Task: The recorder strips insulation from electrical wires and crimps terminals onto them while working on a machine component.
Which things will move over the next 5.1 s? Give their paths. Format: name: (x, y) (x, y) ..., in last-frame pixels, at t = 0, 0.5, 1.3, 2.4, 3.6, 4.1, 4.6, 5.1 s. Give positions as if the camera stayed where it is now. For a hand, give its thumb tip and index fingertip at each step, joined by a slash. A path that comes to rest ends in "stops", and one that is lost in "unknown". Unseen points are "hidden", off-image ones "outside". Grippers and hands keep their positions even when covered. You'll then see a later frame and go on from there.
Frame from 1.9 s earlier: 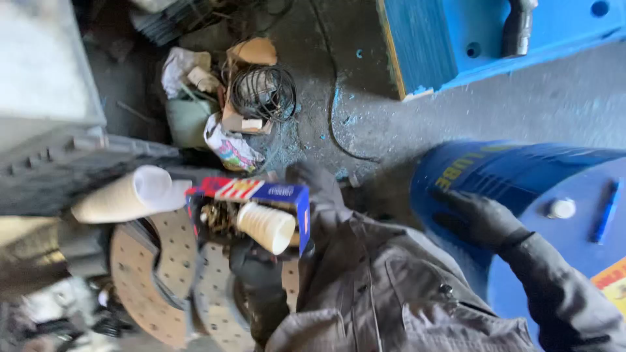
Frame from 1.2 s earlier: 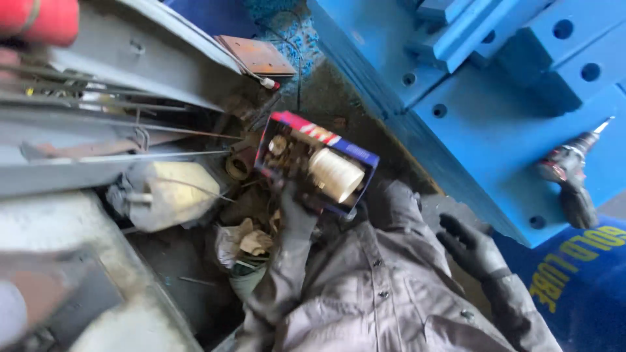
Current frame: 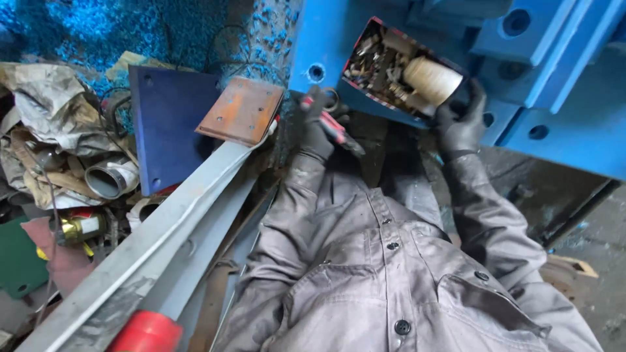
red and blue cardboard box of small parts: (403, 73) (411, 68) (428, 58) stops
white plastic plug housing: (432, 81) (439, 74) (458, 60) stops
red-handled crimping pliers: (333, 127) (316, 41) (342, 59) stops
roll of yellow tape: (330, 99) (332, 26) (367, 26) stops
dark grey electrical cable: (349, 181) (349, 181) (349, 181) (349, 181) (448, 164) (362, 128) (346, 187) (351, 185)
left hand: (325, 93)/(324, 90) (334, 38)/(321, 16) (291, 8)/(284, 26) (336, 168)/(326, 162) (586, 256)/(595, 235) (394, 263)/(396, 239) (351, 274)/(348, 267) (350, 288)/(338, 280)
right hand: (445, 105)/(473, 80) (455, 83)/(471, 74) (454, 197)/(463, 192) (444, 177)/(434, 179) (450, 239)/(457, 238) (375, 225)/(368, 212) (357, 232)/(352, 223) (386, 101)/(382, 111)

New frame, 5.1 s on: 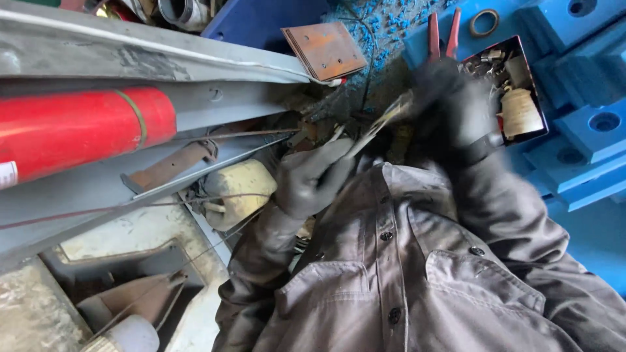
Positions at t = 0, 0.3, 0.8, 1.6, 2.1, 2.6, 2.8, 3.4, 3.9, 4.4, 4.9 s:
dark grey electrical cable: (370, 135) (346, 131) (393, 189) (396, 168) (397, 186) (386, 202) (383, 206) (397, 206) (402, 207) (391, 205) (409, 204)
left hand: (338, 159)/(336, 144) (321, 149)/(319, 138) (343, 187)/(347, 188) (374, 175)/(379, 171) (407, 171)/(414, 198) (397, 196)/(400, 222) (394, 198)/(403, 226) (390, 208)/(394, 213) (393, 216)/(404, 211) (401, 195)/(404, 220) (399, 209)/(398, 216)
right hand: (469, 62)/(457, 70) (417, 98)/(402, 76) (497, 162)/(477, 143) (444, 157)/(458, 143) (449, 166)/(444, 178) (419, 175)/(402, 180) (416, 178)/(400, 185) (420, 222)/(402, 198) (420, 223)/(409, 214) (428, 193)/(413, 191) (438, 205)/(425, 202)

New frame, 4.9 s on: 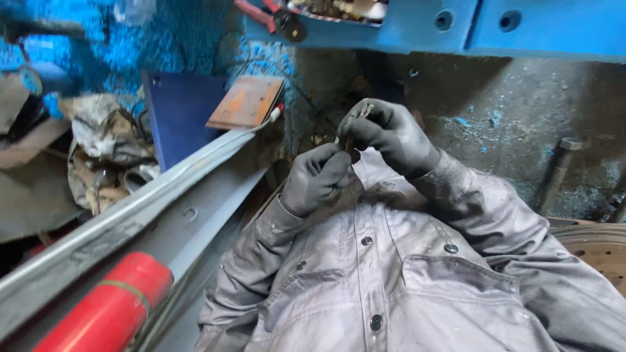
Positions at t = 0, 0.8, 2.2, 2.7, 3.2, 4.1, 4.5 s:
dark grey electrical cable: (349, 145) (387, 66) outside (100, 4) outside outside (435, 14)
red and grey handled scissors: hidden hidden hidden hidden hidden (372, 62) (427, 63)
left hand: (344, 157)/(356, 162) (373, 84)/(384, 73) outside (100, 9)/(103, 2) (80, 11)/(87, 4) outside (391, 8)/outside
right hand: (353, 122)/(348, 130) (390, 10)/(392, 22) outside unknown

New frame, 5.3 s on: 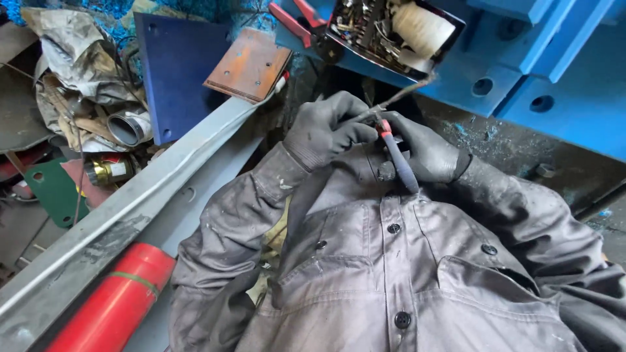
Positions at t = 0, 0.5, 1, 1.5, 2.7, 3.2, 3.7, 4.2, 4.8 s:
white plastic plug housing: (423, 28) (423, 28) (423, 28) (423, 28) (423, 28) (423, 28) (423, 28) (435, 48) (351, 58)
dark grey electrical cable: (377, 110) (371, 87) (339, 88) (296, 89) (465, 99) (410, 102) (445, 123) (478, 143) (413, 140)
red and grey handled scissors: (393, 149) (381, 118) (379, 80) (506, 80) (479, 123) (488, 87) stops
left hand: (374, 131)/(364, 115) (366, 107)/(362, 96) (349, 60)/(353, 60) (305, 94)/(308, 83) (495, 106)/(472, 111) (433, 119)/(437, 106) (474, 97)/(493, 87) (413, 50)/(453, 7) (318, 36)/(354, 16)
right hand: (384, 165)/(378, 115) (369, 139)/(370, 116) (365, 102)/(369, 87) (498, 90)/(517, 81) (481, 156)/(491, 128) (483, 108)/(502, 95) (473, 133)/(471, 114) (483, 178)/(474, 161) (445, 173)/(431, 150)

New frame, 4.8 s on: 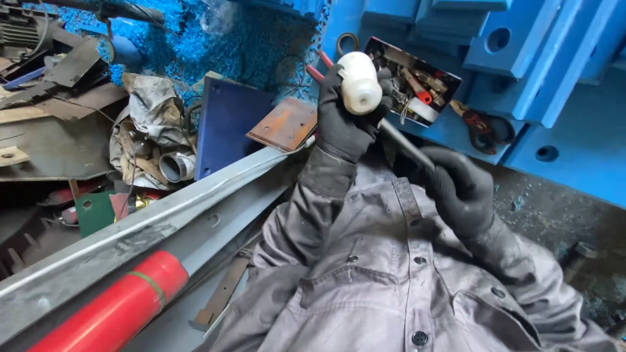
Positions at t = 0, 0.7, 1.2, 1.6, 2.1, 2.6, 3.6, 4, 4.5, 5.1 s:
white plastic plug housing: (359, 83) (374, 88) (411, 91) (408, 106) (377, 123) (386, 134) (294, 199) (250, 150) (200, 95) (146, 35)
dark grey electrical cable: (407, 145) (418, 139) (404, 116) (395, 100) (386, 84) (375, 89) (365, 132) (323, 86) (185, 14) (124, 12)
left hand: (334, 66)/(363, 56) (387, 106)/(370, 82) (411, 97)/(383, 72) (414, 117)/(371, 56) (392, 142)/(354, 80) (389, 158)/(369, 98) (285, 208)/(304, 180) (339, 134)/(334, 102) (192, 34)/(212, 28) (126, 30)/(139, 20)
right hand: (435, 171)/(424, 155) (428, 152)/(439, 128) (431, 151)/(440, 134) (422, 155)/(415, 147) (395, 170)/(389, 162) (394, 172)/(397, 149) (466, 50)/(438, 58) (316, 57)/(315, 67) outside outside

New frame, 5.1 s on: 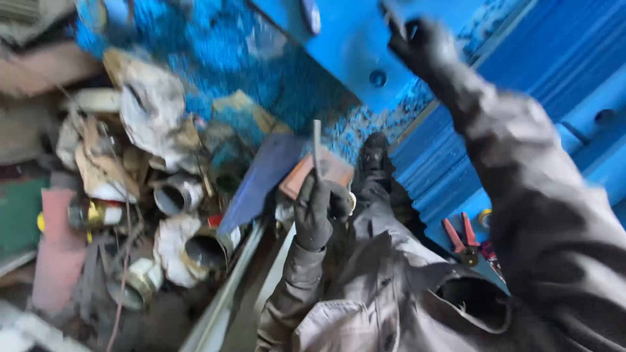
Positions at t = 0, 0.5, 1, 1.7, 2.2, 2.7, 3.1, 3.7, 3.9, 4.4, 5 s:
white plastic plug housing: (349, 202) hidden hidden outside outside outside outside outside outside outside outside
dark grey electrical cable: (317, 154) (551, 275) outside outside outside outside outside outside outside outside outside
red and black utility knife: (395, 23) outside outside outside outside outside outside outside outside outside outside
left hand: (322, 186)/(329, 166) (508, 300)/(512, 282) outside outside outside outside outside outside outside outside outside
right hand: (395, 51)/(412, 30) (583, 333)/(542, 302) outside outside outside outside outside outside outside outside outside

